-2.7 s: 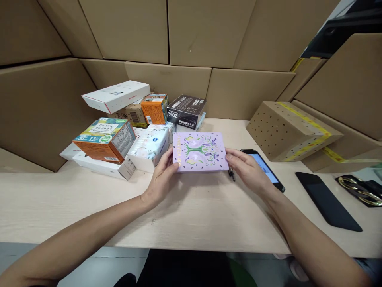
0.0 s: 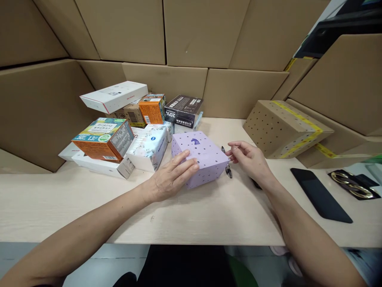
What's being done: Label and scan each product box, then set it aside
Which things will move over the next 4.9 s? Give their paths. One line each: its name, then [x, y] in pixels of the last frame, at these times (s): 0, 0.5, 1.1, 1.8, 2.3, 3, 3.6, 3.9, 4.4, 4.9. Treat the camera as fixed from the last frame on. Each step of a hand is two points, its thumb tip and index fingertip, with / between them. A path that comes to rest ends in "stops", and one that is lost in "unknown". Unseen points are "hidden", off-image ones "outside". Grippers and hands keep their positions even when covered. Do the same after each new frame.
lilac dotted gift box: [200, 158] [201, 158] [208, 165] [210, 165] [209, 164] [209, 164] [209, 164] [205, 161] [204, 160] [200, 156]
black pen: [227, 163] [229, 165] [254, 139] [259, 146] [255, 141] [250, 141] [248, 154] [229, 162] [224, 163] [224, 163]
rugged black handheld scanner phone: [255, 180] [255, 180] [255, 180] [255, 180] [255, 180] [255, 180] [255, 180] [255, 180] [256, 171] [256, 168]
left hand: [184, 175]/[197, 166] [184, 179]/[198, 175] [187, 185]/[198, 188] [193, 202]/[205, 185] [196, 191]/[206, 183] [196, 191]/[206, 183] [196, 191]/[206, 183] [192, 186]/[201, 178] [192, 186]/[202, 177] [189, 179]/[198, 170]
right hand: [230, 148]/[226, 146] [227, 166]/[219, 161] [249, 135]/[243, 138] [237, 142]/[234, 142] [228, 144]/[230, 149] [226, 144]/[228, 151] [237, 148]/[230, 142] [230, 166]/[222, 160] [235, 157]/[233, 147] [243, 171]/[251, 150]

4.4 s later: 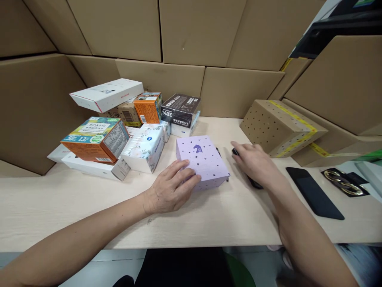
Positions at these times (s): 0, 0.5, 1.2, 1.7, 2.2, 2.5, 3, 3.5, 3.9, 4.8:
lilac dotted gift box: [202, 161] [198, 156] [177, 151] stops
rugged black handheld scanner phone: [253, 171] [253, 168] [237, 156] [204, 166] [203, 169] [201, 165] [202, 165] [201, 166] [200, 165] [213, 162]
left hand: [189, 187]/[200, 179] [186, 180]/[196, 171] [206, 202]/[213, 178] [209, 206]/[187, 153] [208, 204]/[180, 147] [203, 198]/[173, 142] [201, 198]/[176, 143] [201, 198]/[176, 144] [201, 198]/[176, 143] [214, 212]/[197, 162]
right hand: [232, 157]/[230, 147] [240, 170]/[248, 150] [225, 164]/[242, 121] [192, 178]/[213, 133] [226, 156]/[209, 155] [220, 159]/[208, 156] [219, 159]/[207, 156] [218, 158]/[206, 154] [217, 158]/[206, 155] [198, 195]/[210, 149]

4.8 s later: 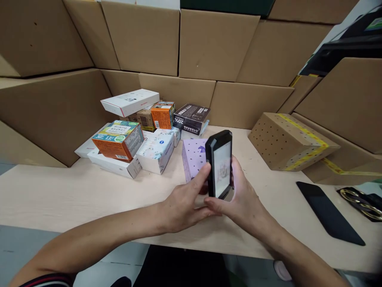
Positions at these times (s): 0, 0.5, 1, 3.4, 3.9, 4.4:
lilac dotted gift box: [196, 159] [205, 160] [191, 152] [193, 145] stops
rugged black handheld scanner phone: [220, 166] [250, 169] [266, 177] [269, 180] stops
dotted cardboard box with yellow tape: [290, 142] [290, 142] [290, 142] [201, 194] [204, 187] [205, 197]
left hand: [218, 214]/[205, 163] [199, 182]/[215, 173] [183, 170]/[194, 160] [124, 206]/[152, 179] [125, 205]/[150, 176] [119, 210]/[153, 179]
right hand: [204, 196]/[218, 154] [246, 178]/[255, 157] [260, 176]/[271, 171] [265, 202]/[236, 173] [268, 198]/[235, 168] [282, 190]/[234, 168]

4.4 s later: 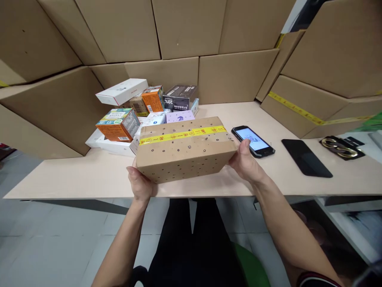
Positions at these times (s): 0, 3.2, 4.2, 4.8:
dotted cardboard box with yellow tape: [186, 149] [195, 165] [179, 159] [191, 163]
left hand: [125, 167]/[150, 150] [141, 170]/[154, 158] [136, 175]/[135, 157] [143, 169]/[146, 152]
right hand: [247, 136]/[216, 132] [262, 159]/[230, 153] [250, 154]/[242, 156] [244, 146]/[241, 148]

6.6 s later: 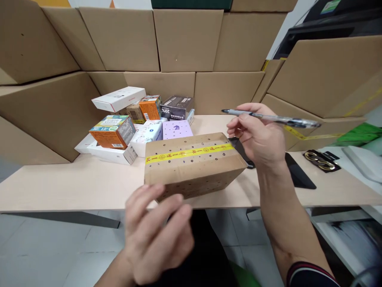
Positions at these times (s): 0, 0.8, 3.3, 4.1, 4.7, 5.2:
black pen: [270, 119] [252, 121] hidden hidden hidden hidden
rugged black handheld scanner phone: [241, 151] hidden [249, 153] [250, 157] [267, 163] [206, 185]
left hand: [183, 214]/[193, 206] [222, 176]/[216, 159] [214, 172]/[208, 158] [213, 172]/[208, 158] [209, 175]/[212, 158] [189, 192]/[208, 184]
right hand: [240, 111]/[240, 111] [222, 128]/[223, 138] [245, 165]/[256, 149] [241, 164]/[259, 149] [255, 191]/[316, 160] [200, 218]/[244, 187]

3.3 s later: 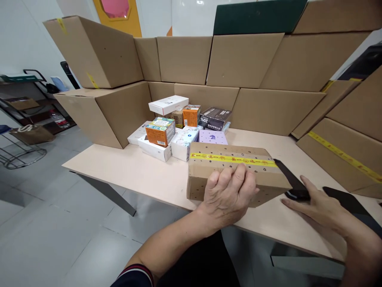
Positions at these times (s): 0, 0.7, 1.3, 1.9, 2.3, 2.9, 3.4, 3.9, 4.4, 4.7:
rugged black handheld scanner phone: [291, 179] [293, 185] [331, 197] [247, 201] [249, 213] [245, 211] [256, 201] [253, 197] stops
left hand: [255, 187]/[250, 172] [254, 187]/[250, 171] [250, 189]/[260, 172] [227, 199]/[245, 197] [224, 207]/[230, 189] [223, 209]/[221, 187] [228, 202]/[225, 178] [226, 197]/[225, 174] [225, 196]/[226, 175] [226, 195]/[231, 176]
right hand: [284, 191]/[303, 176] [281, 189]/[308, 177] [307, 222]/outside [234, 228]/[294, 212] [282, 226]/[259, 206] [281, 231]/[268, 209] [292, 225]/[282, 202] [287, 218]/[275, 195] [287, 218]/[277, 195] [274, 222]/[273, 198]

